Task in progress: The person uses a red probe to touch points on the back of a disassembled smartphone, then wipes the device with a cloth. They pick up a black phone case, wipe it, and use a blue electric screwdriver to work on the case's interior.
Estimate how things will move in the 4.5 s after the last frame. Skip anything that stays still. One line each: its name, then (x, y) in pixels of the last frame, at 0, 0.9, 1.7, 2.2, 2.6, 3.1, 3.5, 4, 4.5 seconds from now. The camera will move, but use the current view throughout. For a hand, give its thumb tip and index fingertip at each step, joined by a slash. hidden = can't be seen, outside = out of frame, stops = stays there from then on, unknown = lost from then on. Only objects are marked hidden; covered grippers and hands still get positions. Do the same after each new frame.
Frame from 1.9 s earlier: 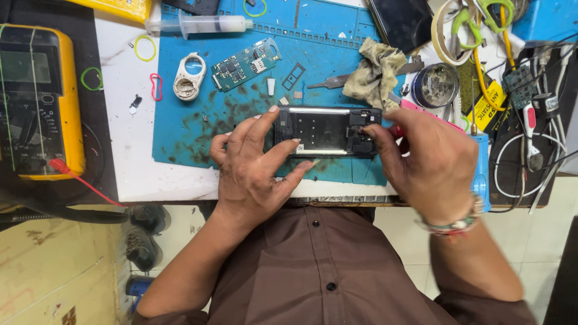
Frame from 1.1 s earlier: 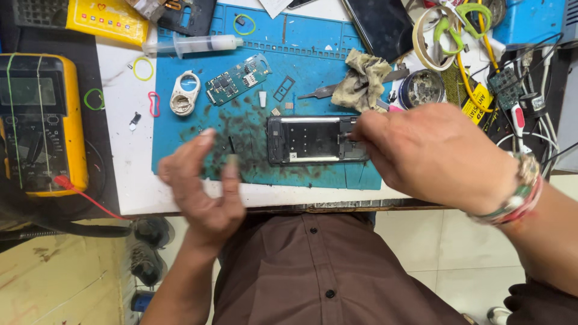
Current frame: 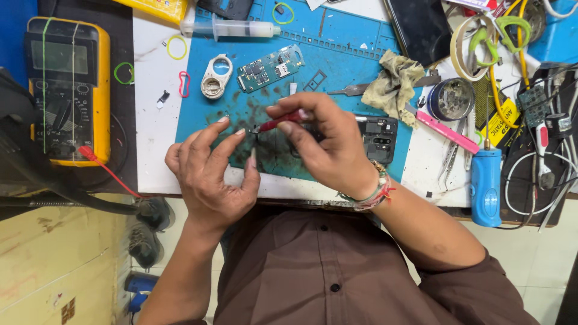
black disassembled smartphone: (350, 139) (350, 139) (340, 133) (341, 135) (341, 134) (343, 134) (344, 134) (348, 138) (352, 142)
red precision screwdriver: (282, 120) (338, 132) (327, 125) hidden hidden hidden hidden hidden hidden
clear plastic syringe: (231, 29) (231, 29) (231, 29) (231, 29) (231, 29) (231, 29) (231, 29) (231, 29) (241, 21)
left hand: (252, 160)/(241, 134) (293, 148)/(290, 137) (317, 159)/(294, 125) (316, 160)/(296, 126) (316, 160)/(296, 126) (319, 160)/(298, 126) (318, 161)/(298, 126) (309, 155)/(298, 132) (234, 40)/(235, 10)
right hand: (288, 127)/(285, 104) (343, 137)/(353, 106) (331, 126)/(325, 107) (319, 128)/(347, 124) (323, 134)/(333, 117) (323, 130)/(341, 120) (326, 130)/(334, 121) (331, 131)/(335, 117) (322, 127)/(341, 131)

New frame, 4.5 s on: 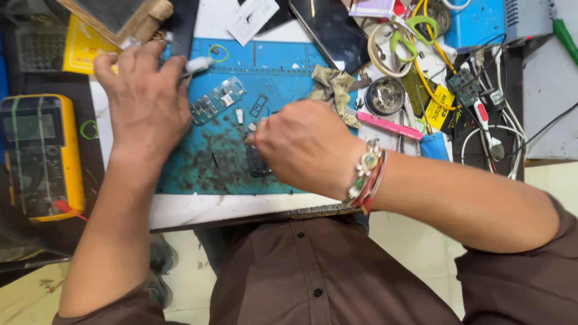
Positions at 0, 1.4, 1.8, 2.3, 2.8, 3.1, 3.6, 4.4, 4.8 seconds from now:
black disassembled smartphone: (293, 153) (293, 153) (293, 153) (293, 153) (293, 157) (290, 157) (309, 158) stops
red precision screwdriver: hidden (358, 124) (318, 122) (351, 133) (395, 118) (417, 111) (425, 131) stops
pink flat stick tool: (389, 125) (389, 125) (389, 125) (389, 125) (389, 125) (389, 125) (375, 113) (321, 144) (323, 144)
clear plastic syringe: (185, 70) (145, 77) stops
left hand: (180, 87)/(175, 64) (229, 139)/(234, 113) (289, 185)/(265, 137) (222, 174)/(212, 168) (271, 186)/(256, 189) (264, 186)/(234, 159) (282, 188)/(245, 149) (280, 186)/(260, 153) (281, 186)/(261, 153)
right hand: (263, 147)/(281, 146) (356, 131)/(374, 108) (321, 132)/(334, 106) (352, 140)/(371, 121) (385, 119)/(406, 87) (395, 115)/(403, 99) (389, 127)/(381, 112) (289, 156)/(274, 147) (290, 151)/(275, 143)

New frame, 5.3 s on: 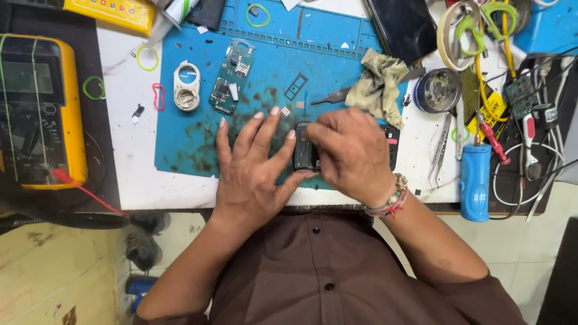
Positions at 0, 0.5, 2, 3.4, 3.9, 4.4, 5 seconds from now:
pink flat stick tool: (374, 140) (372, 138) (377, 149) (350, 163) (341, 152) (339, 148) (341, 168)
right hand: (322, 142)/(308, 130) (322, 143)/(306, 132) (327, 148)/(315, 138) (309, 169)/(298, 145) (310, 132)/(306, 125) (310, 143)/(300, 124) (332, 156)/(320, 150)

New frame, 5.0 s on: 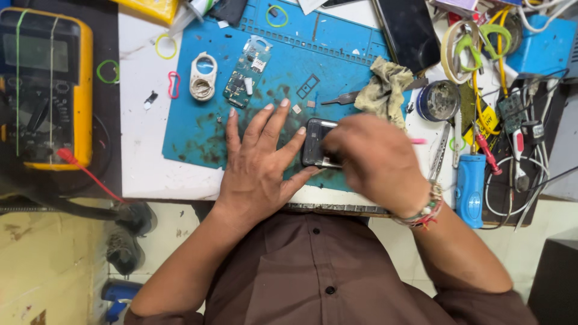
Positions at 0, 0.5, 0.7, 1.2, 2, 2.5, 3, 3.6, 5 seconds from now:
black disassembled smartphone: (350, 147) (351, 160) (347, 162) (339, 168) stops
pink flat stick tool: (397, 141) (407, 139) (411, 138) (420, 136) (422, 135) (422, 128) (435, 135) (420, 140) (411, 158)
left hand: (315, 173)/(303, 132) (315, 145)/(305, 125) (328, 150)/(322, 127) (332, 225)/(319, 150) (331, 220)/(328, 157) (332, 220)/(328, 157) (331, 221)/(328, 156) (332, 219)/(328, 155) (334, 221)/(310, 151)
right hand: (345, 152)/(335, 145) (379, 171)/(380, 168) (377, 171)/(379, 166) (354, 126)/(347, 113) (357, 137)/(344, 119) (360, 130)/(346, 116) (360, 111)/(359, 106) (356, 123)/(347, 111) (343, 157)/(335, 142)

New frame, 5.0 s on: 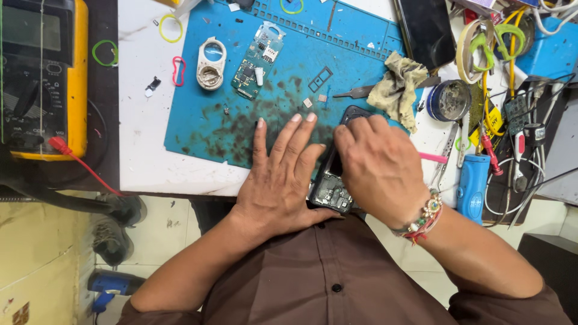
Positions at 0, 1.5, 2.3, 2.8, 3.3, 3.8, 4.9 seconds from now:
black disassembled smartphone: (343, 161) (350, 147) (356, 145) (352, 142) (352, 142) (333, 171) (360, 161)
pink flat stick tool: (420, 154) (412, 162) (398, 184) (358, 202) (408, 181) (418, 172) hidden
dirty beige cloth: (396, 90) (396, 90) (396, 90) (396, 90) (396, 90) (325, 108) (249, 69)
left hand: (337, 217)/(315, 145) (339, 204)/(337, 116) (335, 192)/(339, 121) (337, 208)/(333, 182) (329, 201)/(318, 170) (321, 191)/(341, 149) (333, 213)/(315, 157)
right hand: (349, 152)/(341, 137) (348, 157)/(340, 145) (340, 203)/(326, 191) (348, 204)/(350, 193) (388, 168)/(391, 156) (339, 197)/(350, 150) (406, 141)/(413, 112)

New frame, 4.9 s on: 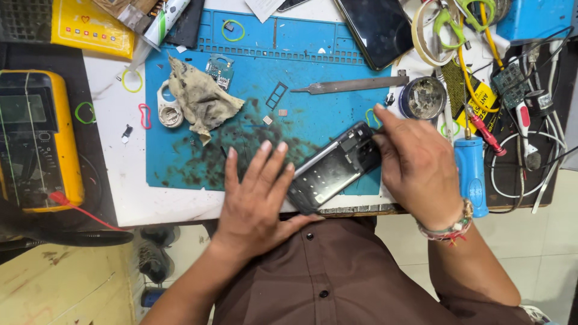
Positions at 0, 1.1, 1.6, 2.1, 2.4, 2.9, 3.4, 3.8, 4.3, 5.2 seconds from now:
black disassembled smartphone: (334, 167) (344, 173) (335, 168) (335, 152) (335, 152) (331, 154) (328, 153) (331, 152) (330, 154) (330, 148)
pink flat stick tool: hidden (414, 170) (382, 211) (344, 199) (370, 173) (421, 123) (414, 131) (403, 164) (404, 167) (400, 177)
left hand: (316, 222)/(291, 169) (328, 229)/(314, 155) (324, 217)/(307, 150) (323, 214)/(314, 181) (308, 193)/(286, 186) (319, 209)/(309, 155) (318, 206)/(310, 154) (318, 209)/(306, 150) stops
right hand: (378, 141)/(377, 111) (347, 172)/(336, 153) (324, 226)/(311, 212) (334, 203)/(334, 190) (348, 163)/(342, 155) (340, 109)/(333, 97) (328, 129)/(335, 126) (322, 156)/(325, 153) (323, 161)/(321, 150) (318, 177)/(317, 166)

